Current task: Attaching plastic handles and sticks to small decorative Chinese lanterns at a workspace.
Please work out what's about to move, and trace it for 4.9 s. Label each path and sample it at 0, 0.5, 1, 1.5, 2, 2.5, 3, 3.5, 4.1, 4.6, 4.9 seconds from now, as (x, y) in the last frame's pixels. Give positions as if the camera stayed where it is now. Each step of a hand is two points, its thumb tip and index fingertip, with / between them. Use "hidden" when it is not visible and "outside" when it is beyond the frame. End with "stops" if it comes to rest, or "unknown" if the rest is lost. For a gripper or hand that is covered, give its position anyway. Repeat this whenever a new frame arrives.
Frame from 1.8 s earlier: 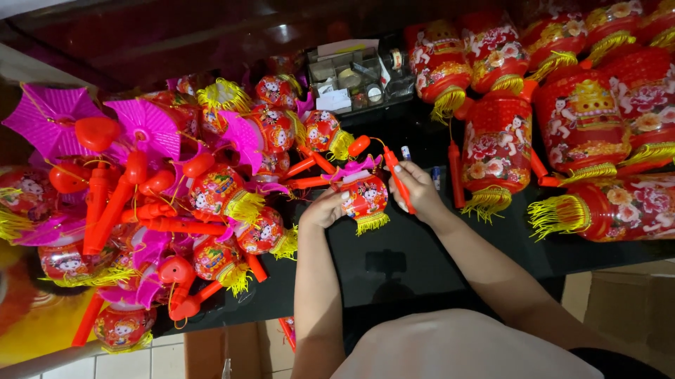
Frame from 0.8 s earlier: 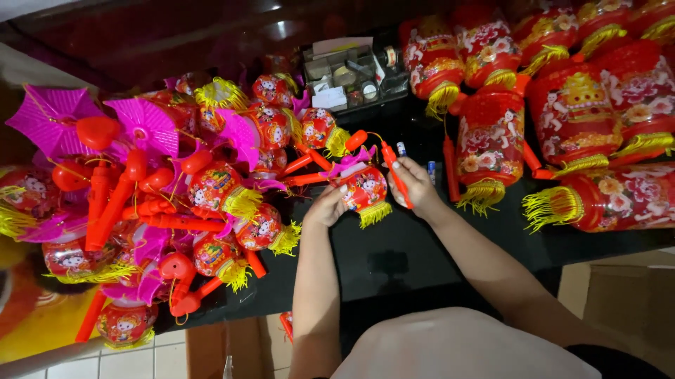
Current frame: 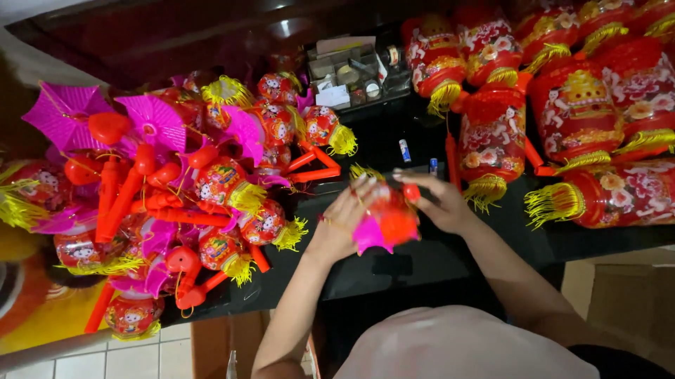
small round red lantern with pink top: (378, 211) (381, 218) (345, 207) (313, 199) stops
red plastic lantern handle: (411, 194) (414, 200) (398, 189) (398, 185) (399, 186) (388, 175) (390, 175) (390, 174) (389, 171) (383, 176) (381, 176)
left hand: (383, 220)/(383, 190) (390, 237)/(380, 193) (351, 206)/(321, 201) (358, 217)/(337, 210) (385, 165)/(395, 156) (372, 166)/(376, 156) (370, 165)/(373, 154) (367, 164)/(372, 154) (365, 163)/(369, 154) (364, 160)/(365, 164) (362, 157)/(361, 167)
right hand: (405, 197)/(397, 176) (404, 214)/(404, 187) (396, 176)/(381, 175) (397, 177)/(387, 169) (397, 178)/(389, 176) (390, 184)/(387, 170) (397, 182)/(400, 184) (399, 179)/(404, 188) (401, 178)/(400, 177) (392, 184)/(391, 172) (395, 185)/(391, 189)

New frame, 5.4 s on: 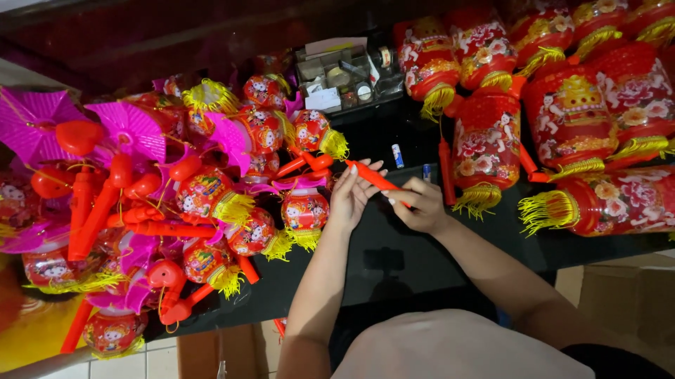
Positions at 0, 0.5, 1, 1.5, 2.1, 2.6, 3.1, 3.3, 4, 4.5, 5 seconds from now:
red plastic lantern handle: (379, 182) (377, 189) (377, 197) (384, 189) (376, 186) (374, 191) (370, 193) stops
left hand: (355, 168)/(368, 161) (359, 166)/(365, 173) (369, 171)/(368, 175) (360, 166)/(372, 170) (366, 171)/(362, 173) (372, 171)/(363, 176) (374, 173)/(364, 176) (375, 175)/(365, 177) (375, 173)/(367, 177) (360, 167)/(367, 177) (366, 167)/(372, 175)
right hand: (394, 196)/(386, 196) (392, 205)/(384, 210) (389, 214)/(382, 209) (393, 199)/(390, 191) (379, 206)/(375, 199) (396, 161)/(397, 148) (397, 157)/(394, 146) (398, 156)/(398, 147) (396, 154)/(394, 148) (395, 160)/(384, 150) (388, 163)/(388, 154)

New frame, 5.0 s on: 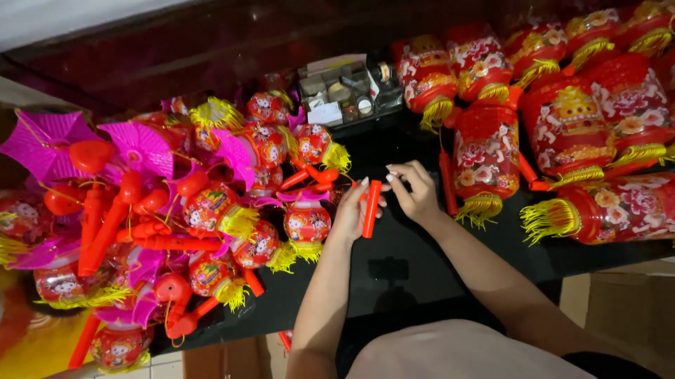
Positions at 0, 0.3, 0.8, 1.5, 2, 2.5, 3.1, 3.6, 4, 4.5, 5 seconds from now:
right hand: (390, 176)/(389, 167) (396, 171)/(394, 166) (394, 173)/(391, 163) (399, 170)/(393, 162) (403, 173)/(402, 159) (399, 171)/(394, 167) (398, 172)/(394, 166) (397, 173)/(392, 165) (399, 173)/(399, 157) (397, 174)/(395, 164) (396, 175)/(395, 165)

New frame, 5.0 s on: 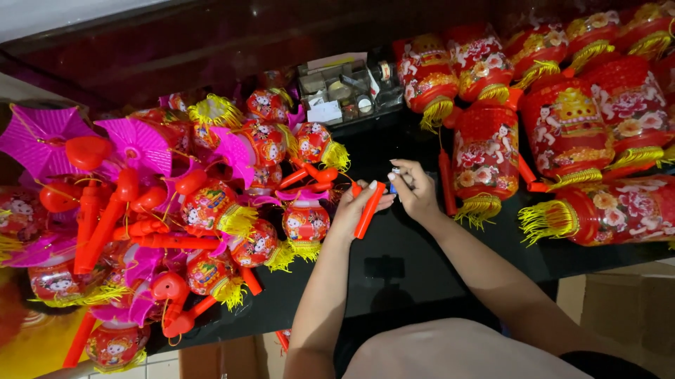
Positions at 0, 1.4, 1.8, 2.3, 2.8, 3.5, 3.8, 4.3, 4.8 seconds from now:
left hand: (377, 183)/(372, 191) (375, 183)/(372, 188) (375, 184)/(372, 189) (376, 183)/(372, 188) (376, 183)/(371, 189) (385, 195)/(368, 196) (386, 192)/(369, 194) (374, 185)/(362, 192) (374, 185)/(361, 192)
right hand: (395, 175)/(394, 165) (397, 174)/(396, 165) (397, 173)/(395, 166) (400, 170)/(398, 161) (399, 172)/(398, 162) (394, 170)/(399, 162) (391, 173)/(393, 166) (394, 168)/(402, 158) (404, 188)/(413, 165)

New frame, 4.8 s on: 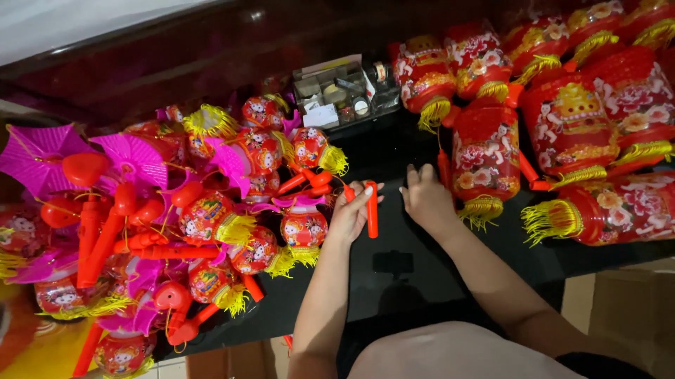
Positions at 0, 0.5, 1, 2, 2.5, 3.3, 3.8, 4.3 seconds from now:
red plastic lantern handle: (372, 210) (371, 211) (371, 216) (367, 203) (371, 193) (375, 190) stops
left hand: (371, 191)/(358, 198) (372, 191)/(360, 198) (380, 197)/(364, 201) (364, 182)/(354, 194) (335, 182)/(347, 187) (363, 178)/(362, 169) (367, 184)/(363, 167) (366, 184)/(364, 168)
right hand: (402, 191)/(411, 168) (390, 183)/(385, 168) (386, 185)/(379, 180) (362, 215)/(366, 177) (375, 204)/(368, 183) (374, 197)/(373, 184) (383, 190)/(373, 184) (378, 199)/(377, 191)

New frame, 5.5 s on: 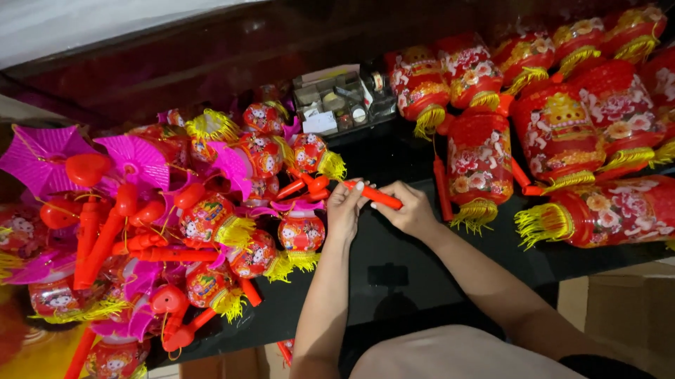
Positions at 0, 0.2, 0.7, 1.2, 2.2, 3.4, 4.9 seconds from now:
right hand: (376, 201)/(380, 194) (373, 201)/(377, 192) (375, 197)/(373, 190) (377, 197)/(373, 195) (381, 190)/(372, 204) stops

